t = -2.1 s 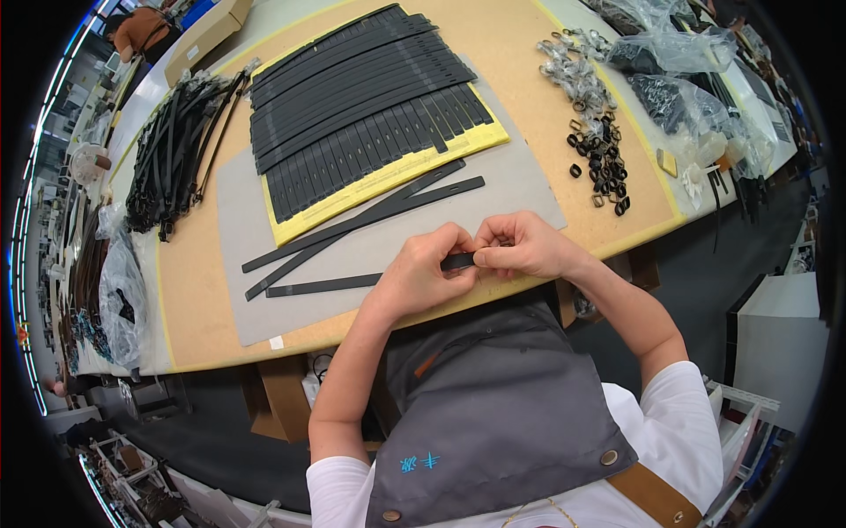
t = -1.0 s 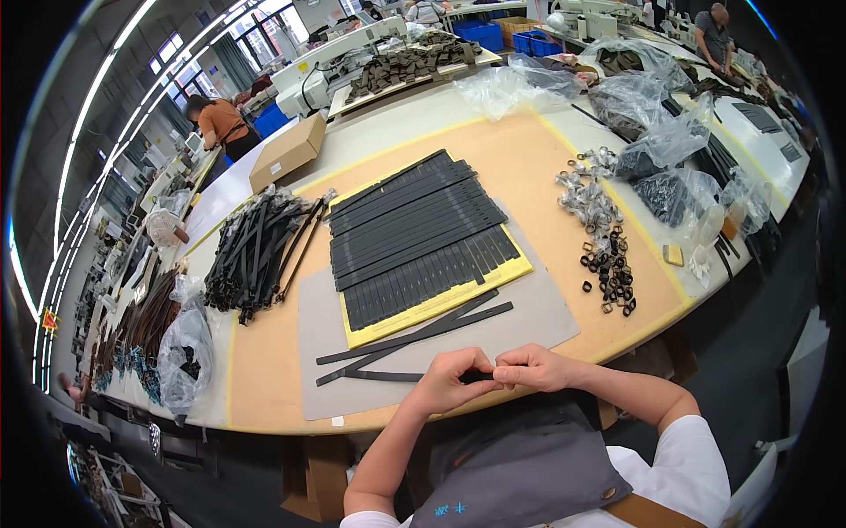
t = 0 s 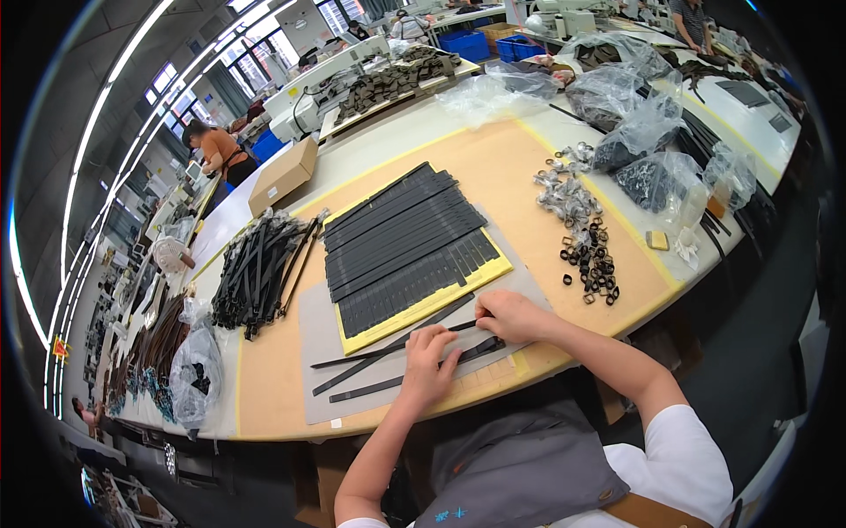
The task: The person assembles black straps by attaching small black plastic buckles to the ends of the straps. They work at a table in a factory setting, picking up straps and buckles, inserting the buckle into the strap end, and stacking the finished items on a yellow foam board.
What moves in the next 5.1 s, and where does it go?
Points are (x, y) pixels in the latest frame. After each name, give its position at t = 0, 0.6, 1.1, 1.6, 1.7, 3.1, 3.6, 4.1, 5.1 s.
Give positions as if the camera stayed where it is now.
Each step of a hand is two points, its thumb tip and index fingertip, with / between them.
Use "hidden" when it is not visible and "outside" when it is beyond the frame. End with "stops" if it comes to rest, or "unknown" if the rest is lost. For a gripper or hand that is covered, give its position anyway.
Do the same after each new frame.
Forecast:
black strap: (397, 347) (403, 345) (400, 356) (404, 351) (405, 349) (407, 361) (402, 366) (400, 366) (395, 366)
small black loop: hidden hidden (568, 252) (486, 310) (485, 309) (460, 335) (457, 336) (456, 335) (451, 331)
small dark buckle: hidden hidden hidden hidden hidden hidden (564, 240) (562, 240) (481, 316)
left hand: (459, 351)/(454, 336) (457, 334)/(455, 318) (453, 335)/(449, 324) (461, 333)/(457, 319) (461, 333)/(457, 319) (469, 342)/(465, 324) (464, 342)/(459, 331) (464, 341)/(458, 329) (462, 335)/(453, 326)
right hand: (479, 325)/(482, 315) (577, 243)/(578, 243) (562, 257)/(567, 255) (489, 300)/(485, 301) (487, 303)/(481, 303) (570, 240)/(565, 234) (568, 245)/(562, 238) (568, 251)/(569, 245) (482, 311)/(481, 308)

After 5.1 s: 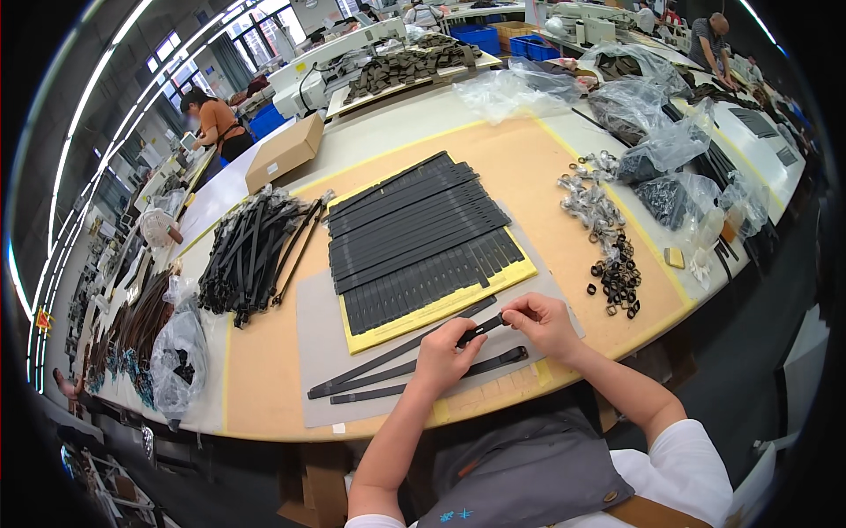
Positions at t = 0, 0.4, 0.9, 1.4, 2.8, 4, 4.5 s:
small dark buckle: (505, 319) (497, 326) (484, 345) (480, 345) (494, 339) hidden hidden
left hand: (484, 338)/(475, 329) (486, 341)/(477, 330) (491, 352)/(483, 344) (490, 353)/(482, 346) (485, 348)/(482, 336) (482, 354)/(474, 343) (482, 353)/(476, 342)
right hand: (508, 315)/(506, 311) (502, 325)/(503, 321) (494, 346)/(491, 340) (488, 345)/(490, 336) (499, 337)/(493, 331) (489, 342)/(495, 341) (489, 343)/(496, 341)

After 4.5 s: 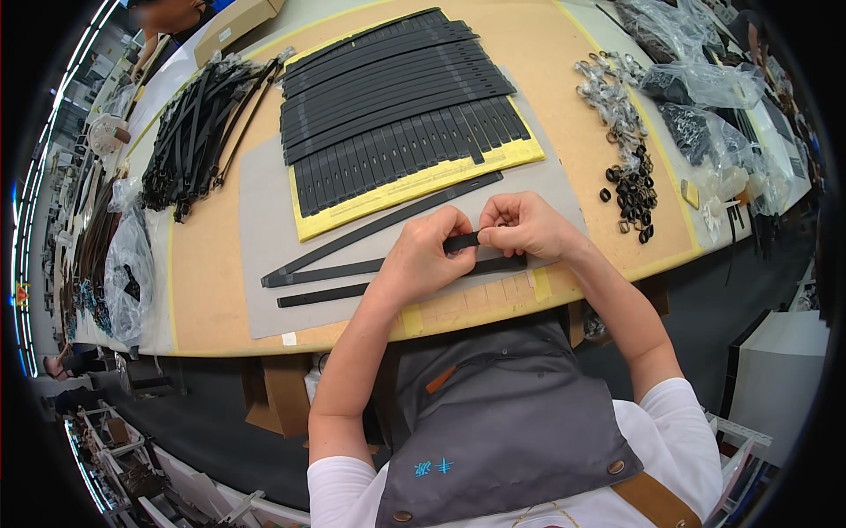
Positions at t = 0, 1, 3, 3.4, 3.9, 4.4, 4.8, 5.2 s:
black strap: (374, 265) (375, 261) (389, 265) stops
black strap: (379, 224) (379, 224) (379, 224) (375, 228) (385, 236) (402, 232) (401, 241) (405, 239)
small black loop: hidden hidden hidden hidden (600, 186) (531, 198) (495, 212) (487, 214)
left hand: (470, 250)/(462, 234) (476, 252)/(473, 238) (462, 252)/(461, 238) (454, 225)/(452, 209) (462, 219)/(454, 207) (484, 219)/(476, 203) (486, 228)/(481, 201) (487, 229)/(485, 199)
right hand: (479, 237)/(488, 236) (479, 242)/(485, 243) (503, 224)/(502, 217) (491, 205)/(491, 191) (596, 195)/(599, 182) (540, 195)/(535, 188) (507, 211)/(502, 198) (627, 226)/(630, 225)

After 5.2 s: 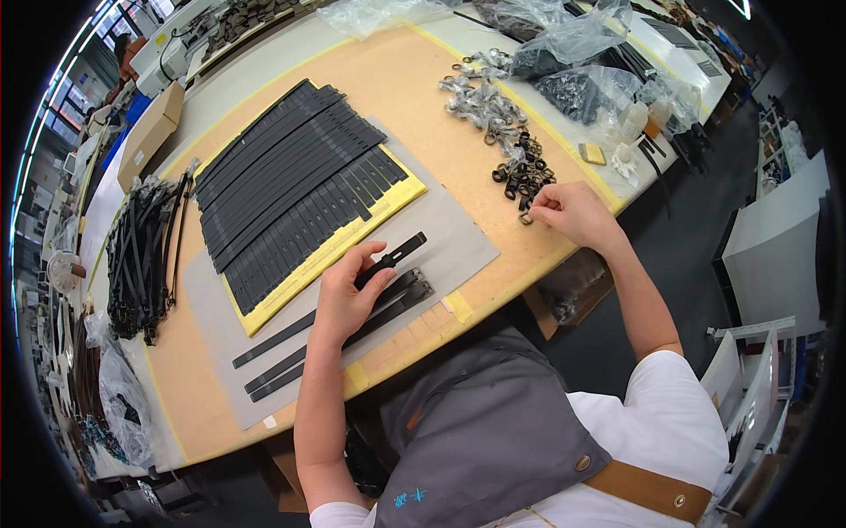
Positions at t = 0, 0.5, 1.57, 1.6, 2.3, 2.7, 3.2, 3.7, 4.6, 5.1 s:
black strap: (329, 308) (326, 312) (318, 314) (317, 314) (314, 318) (312, 320) (305, 326) (303, 320) stops
small black loop: (389, 261) (383, 264) (372, 271) (372, 271) (379, 279) hidden hidden hidden hidden hidden
small dark buckle: (526, 218) (479, 216) (444, 246) (441, 243) (417, 267) (387, 274) (375, 274) (373, 263) (373, 277) (377, 268)
left hand: (393, 275)/(382, 249) (394, 276)/(382, 255) (384, 278)/(375, 264) (383, 278)/(374, 264) (392, 286)/(382, 272) (393, 287)/(381, 272) (390, 282)/(382, 268) (384, 276)/(371, 258) (389, 284)/(382, 268) (384, 280)/(372, 267)
right hand: (530, 216)/(535, 213) (487, 219)/(490, 215) (446, 238)/(446, 232) (441, 236)/(443, 232) (416, 253)/(414, 256) (399, 269)/(397, 264) (390, 268)/(391, 256) (382, 251)/(379, 242) (384, 277)/(384, 271) (383, 261)/(389, 265)

